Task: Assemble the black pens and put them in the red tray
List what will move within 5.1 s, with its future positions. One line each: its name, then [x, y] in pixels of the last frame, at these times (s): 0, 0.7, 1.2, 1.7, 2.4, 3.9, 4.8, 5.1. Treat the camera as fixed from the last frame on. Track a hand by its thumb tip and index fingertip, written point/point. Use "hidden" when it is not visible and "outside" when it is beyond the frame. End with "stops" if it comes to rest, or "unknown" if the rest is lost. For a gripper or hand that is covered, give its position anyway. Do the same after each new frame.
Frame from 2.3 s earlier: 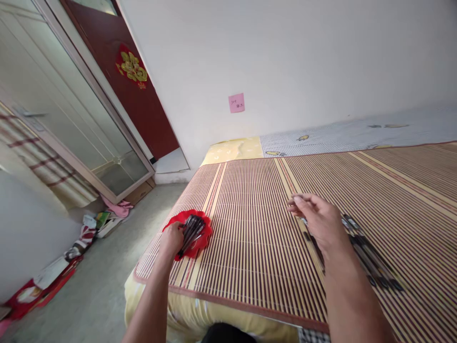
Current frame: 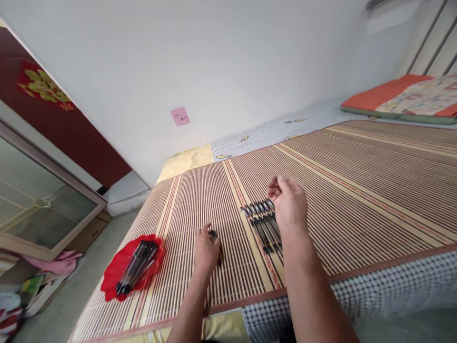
black pen barrel: [217, 245] [203, 245] [173, 239] [179, 238] [186, 237] [196, 238] [200, 238] [200, 238]
black pen refill with tip: hidden [218, 240] [217, 242] [211, 226] [213, 222] [228, 204] stops
left hand: [216, 238]/[212, 224] [209, 243]/[208, 247] [189, 229]/[188, 236] [205, 230]/[206, 234] [212, 234]/[213, 236] [213, 231]/[219, 230] stops
right hand: [277, 173]/[274, 180] [222, 239]/[224, 241] [216, 243]/[220, 244] [210, 228]/[214, 231] [213, 208]/[216, 210] [235, 190]/[237, 192] stops

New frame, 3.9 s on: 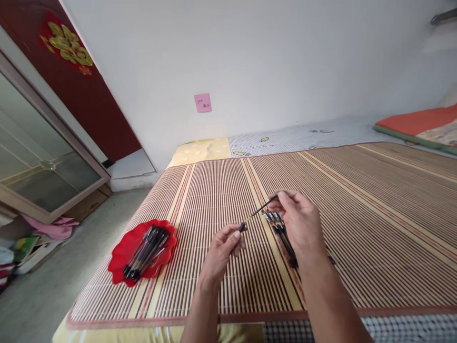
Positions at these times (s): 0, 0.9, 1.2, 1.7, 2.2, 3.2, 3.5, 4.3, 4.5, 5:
black pen barrel: [235, 237] [238, 238] [238, 238] [242, 242] [241, 242] [244, 243] stops
black pen refill with tip: [264, 205] [268, 204] [267, 206] [256, 216] hidden hidden hidden hidden hidden hidden
left hand: [241, 231]/[245, 230] [241, 233]/[247, 230] [242, 233]/[247, 230] [246, 232]/[253, 233] [244, 231]/[250, 231] [247, 232]/[253, 233] [248, 232]/[253, 234] stops
right hand: [278, 191]/[277, 194] [282, 190]/[281, 193] [281, 191]/[279, 192] [260, 203]/[255, 204] [253, 211]/[244, 210] [250, 213]/[249, 218] stops

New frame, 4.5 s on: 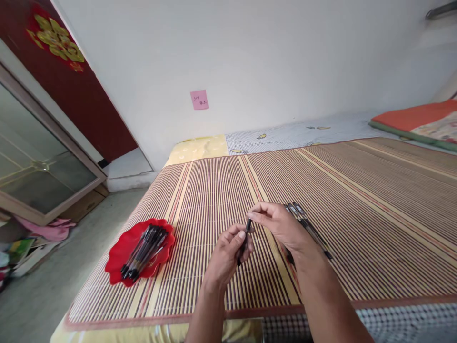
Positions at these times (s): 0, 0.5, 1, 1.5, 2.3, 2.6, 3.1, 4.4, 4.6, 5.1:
black pen barrel: [243, 241] [245, 242] [251, 242] [252, 243] [245, 239] [241, 233] [245, 238] [242, 228] [233, 226] [229, 229]
left hand: [247, 229]/[251, 232] [249, 230]/[251, 232] [254, 238]/[263, 246] [261, 243]/[251, 248] [252, 234]/[245, 240] [250, 228]/[241, 240] [251, 229]/[249, 238] [248, 227]/[243, 237] [239, 223]/[238, 232] [233, 221]/[235, 225]
right hand: [246, 214]/[248, 218] [246, 213]/[248, 218] [250, 210]/[252, 215] [248, 213]/[249, 217] [239, 218]/[246, 224] [236, 217]/[246, 225] [239, 211]/[236, 216] [252, 202]/[246, 203] [277, 197]/[267, 193] [264, 216]/[258, 216]

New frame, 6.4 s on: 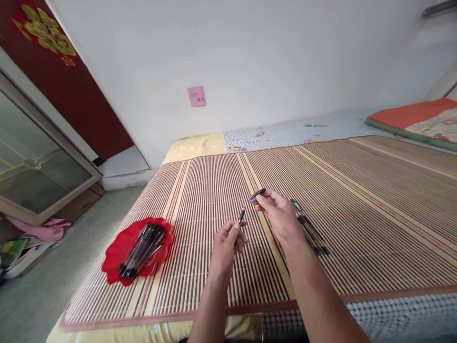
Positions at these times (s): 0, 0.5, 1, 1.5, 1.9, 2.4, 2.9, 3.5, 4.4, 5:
black pen barrel: [239, 230] [239, 232] [240, 231] [241, 231] [242, 232] [179, 228] [139, 252] [140, 257] hidden hidden
black and clear pen cap: [257, 194] [249, 201] [245, 207] [246, 209] [245, 211] [185, 210] hidden hidden hidden hidden
left hand: [241, 220]/[247, 227] [244, 223]/[246, 227] [244, 223]/[243, 228] [244, 224]/[244, 230] [245, 226]/[243, 230] [183, 229]/[181, 231] [132, 245]/[135, 247] [131, 241]/[134, 240] [211, 216]/[211, 219] [213, 213]/[212, 218]
right hand: [255, 195]/[256, 195] [247, 203]/[248, 203] [246, 207]/[244, 210] [247, 202]/[247, 207] [246, 204]/[246, 209] [251, 206]/[248, 208] [250, 208]/[248, 211] [255, 204]/[253, 206] [280, 217]/[281, 223] [278, 231]/[282, 240]

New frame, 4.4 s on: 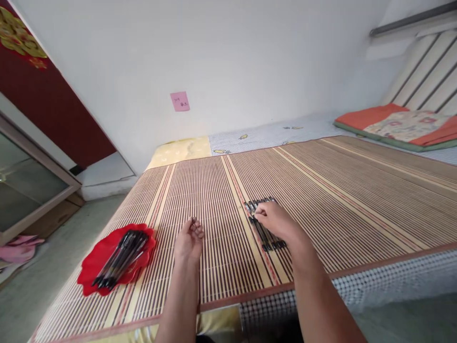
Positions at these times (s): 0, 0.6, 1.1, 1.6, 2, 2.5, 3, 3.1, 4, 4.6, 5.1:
black pen barrel: [258, 235] [252, 236] [241, 246] [241, 249] [230, 244] [226, 238] [228, 234] [228, 233] [219, 219] [221, 220] [226, 223]
black pen refill with tip: hidden hidden hidden [257, 230] [244, 233] [240, 220] [236, 225] [235, 224] [230, 210] [235, 212] [244, 201]
left hand: [194, 218]/[193, 221] [195, 216]/[194, 220] [238, 235]/[231, 241] [238, 242]/[234, 242] [227, 241]/[226, 241] [227, 234]/[222, 237] [225, 243]/[223, 240] [224, 243]/[223, 240] [231, 222]/[227, 229] [236, 224]/[229, 232] [229, 219]/[236, 217]
right hand: [257, 214]/[258, 220] [256, 228]/[259, 235] [258, 229]/[262, 233] [258, 229]/[260, 232] [248, 234]/[250, 237] [241, 223]/[246, 227] [232, 229]/[234, 233] [233, 227]/[233, 230] [229, 206]/[231, 208] [237, 198]/[233, 201] [254, 186]/[252, 187]

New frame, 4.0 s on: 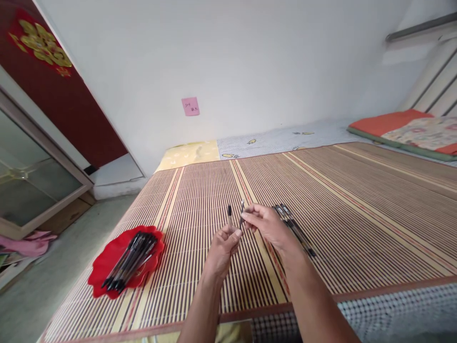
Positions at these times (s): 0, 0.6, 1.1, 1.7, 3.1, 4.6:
black pen barrel: [231, 226] [233, 227] [238, 230] [238, 232] [240, 234] [240, 240]
black pen refill with tip: [241, 216] [247, 219] [257, 209] [269, 199] [272, 201] [248, 217]
left hand: [243, 229]/[238, 236] [248, 232]/[240, 239] [241, 226]/[248, 224] [245, 229]/[249, 220] [248, 232]/[252, 224] [247, 234]/[253, 226]
right hand: [241, 213]/[243, 215] [250, 205]/[245, 207] [268, 193]/[265, 194] [284, 186]/[280, 188] [286, 187]/[281, 185] [249, 210]/[242, 209]

